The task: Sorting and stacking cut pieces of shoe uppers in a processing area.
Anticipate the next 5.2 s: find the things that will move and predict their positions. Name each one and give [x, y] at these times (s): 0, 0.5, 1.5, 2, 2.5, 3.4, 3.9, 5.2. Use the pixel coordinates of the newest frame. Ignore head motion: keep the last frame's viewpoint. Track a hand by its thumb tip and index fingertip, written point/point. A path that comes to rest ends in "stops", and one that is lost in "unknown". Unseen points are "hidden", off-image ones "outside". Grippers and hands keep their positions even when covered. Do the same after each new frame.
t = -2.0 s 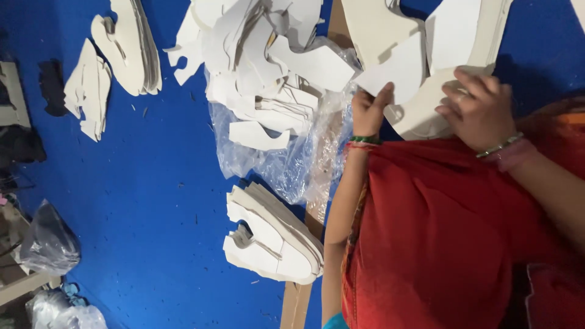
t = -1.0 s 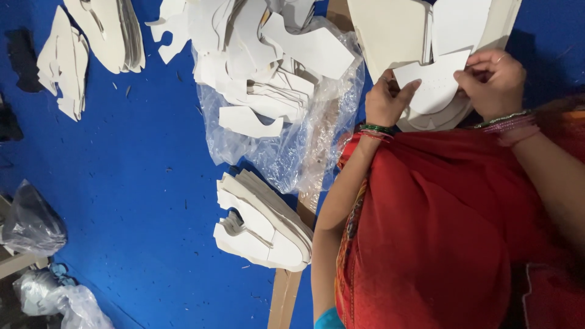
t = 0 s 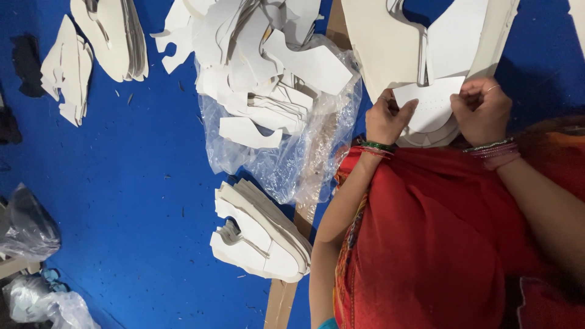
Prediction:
white rounded toe piece: [429, 102] [431, 104] [436, 107] [429, 108] [431, 107] [404, 123] stops
white curved side panel: [311, 64] [311, 64] [311, 64] [311, 64] [311, 64] [311, 64] [344, 43] [390, 49]
left hand: [416, 101]/[400, 103] [419, 98]/[390, 89] [411, 83]/[413, 64] [419, 77]/[425, 74] [429, 64]/[425, 58] [308, 115]/[312, 104] [343, 60]/[335, 62] [390, 66]/[377, 75]
right hand: [454, 97]/[463, 93] [452, 98]/[471, 85] [448, 100]/[461, 82] [444, 98]/[450, 95] [447, 93]/[455, 80] [443, 111]/[445, 99] [440, 111]/[439, 98] [428, 122]/[420, 104]

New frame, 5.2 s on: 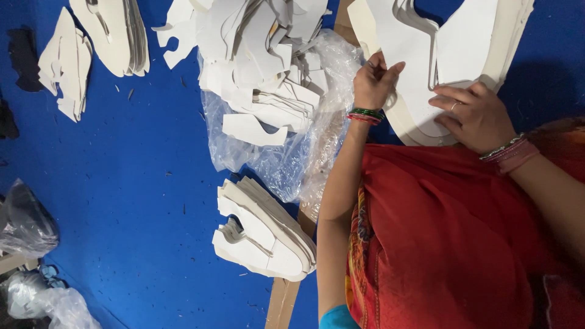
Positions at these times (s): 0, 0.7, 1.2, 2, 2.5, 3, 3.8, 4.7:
white curved side panel: [403, 46] [409, 50] [402, 48] [402, 42] [402, 45] [398, 55] [404, 59] [421, 22]
left hand: [402, 64]/[388, 73] [406, 51]/[396, 48] [397, 53]/[393, 44] [397, 52]/[388, 47] [406, 45]/[392, 36] [385, 20]/[377, 32] [387, 15]/[376, 23] [386, 58]/[359, 40]
right hand: [439, 122]/[432, 103] [445, 125]/[426, 93] [442, 126]/[426, 94] [442, 124]/[426, 93] [434, 129]/[424, 87] [430, 132]/[415, 87] [430, 134]/[415, 91] [481, 86]/[497, 69]

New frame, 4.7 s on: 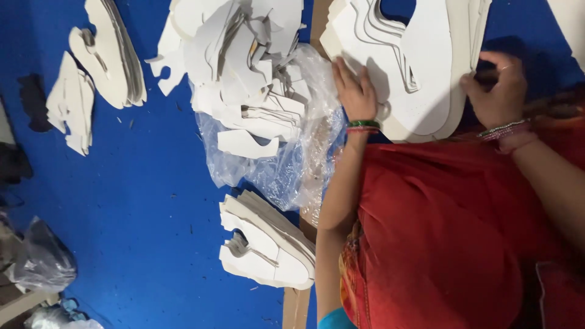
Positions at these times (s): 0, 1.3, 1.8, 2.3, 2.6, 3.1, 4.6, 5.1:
cream shoe upper with white toe piece: hidden outside [537, 22] [472, 31] [419, 52] [413, 73] [402, 73] [402, 73]
white curved side panel: [245, 144] [245, 144] [245, 144] [245, 144] [245, 144] [245, 144] [239, 137] [412, 75]
left hand: [371, 64]/[343, 50] [373, 92]/[374, 71] [387, 83]/[392, 58] [375, 45]/[387, 22] [361, 49]/[356, 36] [373, 71]/[351, 54] [251, 144]/[243, 148] [379, 100]/[370, 88]

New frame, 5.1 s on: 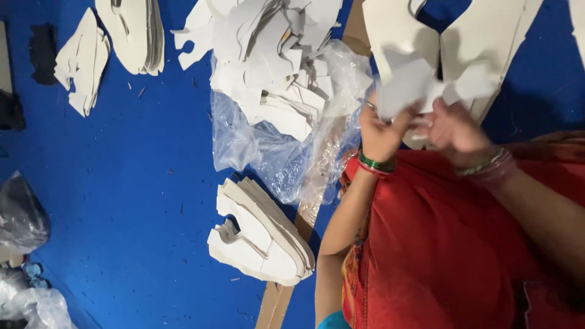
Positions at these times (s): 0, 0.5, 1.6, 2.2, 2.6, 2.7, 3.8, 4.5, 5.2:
white curved side panel: [452, 90] [466, 95] [480, 49] [478, 47] [476, 48] stops
white curved side panel: [402, 90] [375, 77] [264, 106] stops
left hand: [402, 112]/[394, 99] [353, 97]/[347, 77] [443, 136]/[456, 111] [444, 133]/[456, 110] [443, 135]/[457, 111] [444, 135]/[457, 111] [441, 136]/[454, 112] [442, 135]/[455, 111] [446, 113]/[451, 83]
right hand: [437, 105]/[423, 101] [461, 107]/[450, 99] [496, 62]/[510, 48] [489, 63]/[507, 53] [486, 63]/[504, 53] [486, 63]/[504, 53] [484, 66]/[503, 57] stops

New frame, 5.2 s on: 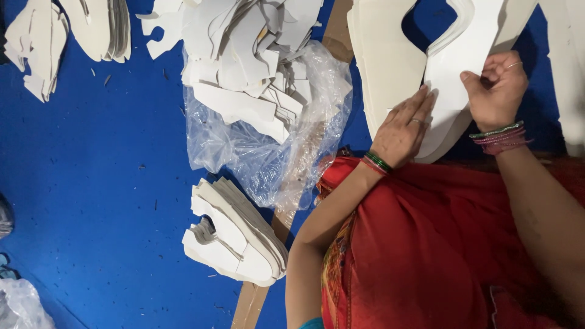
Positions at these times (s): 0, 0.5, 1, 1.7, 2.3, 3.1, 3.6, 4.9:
white curved side panel: [459, 57] [457, 57] [458, 54] [464, 52] [463, 52] [444, 52] stops
left hand: [428, 121]/[434, 92] [420, 118]/[429, 88] [425, 119]/[437, 91] [435, 138]/[438, 98] [434, 139]/[438, 100] [427, 115]/[434, 84] [377, 102]/[378, 85] [265, 107]/[248, 109]
right hand: [465, 74]/[483, 67] [464, 74]/[483, 67] [463, 74]/[481, 66] [474, 30]/[469, 16] [493, 22]/[492, 9] [484, 32]/[493, 5] [446, 88]/[483, 53] [440, 136]/[435, 111]

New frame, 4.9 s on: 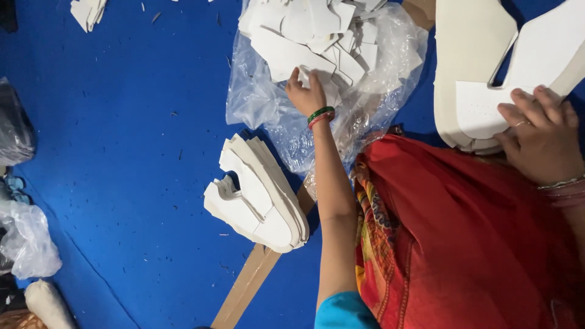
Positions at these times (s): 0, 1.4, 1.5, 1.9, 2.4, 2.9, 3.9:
white curved side panel: [291, 57] [486, 95] [504, 99] hidden hidden hidden hidden
white curved side panel: hidden [282, 93] [282, 93] [286, 88] [227, 146] [514, 55] outside
left hand: [314, 72]/[296, 70] [348, 68]/[345, 58] [323, 76]/[313, 69] [315, 96]/[317, 97] [269, 95]/[272, 79] [398, 120]/[404, 89] [481, 51]/[469, 46]

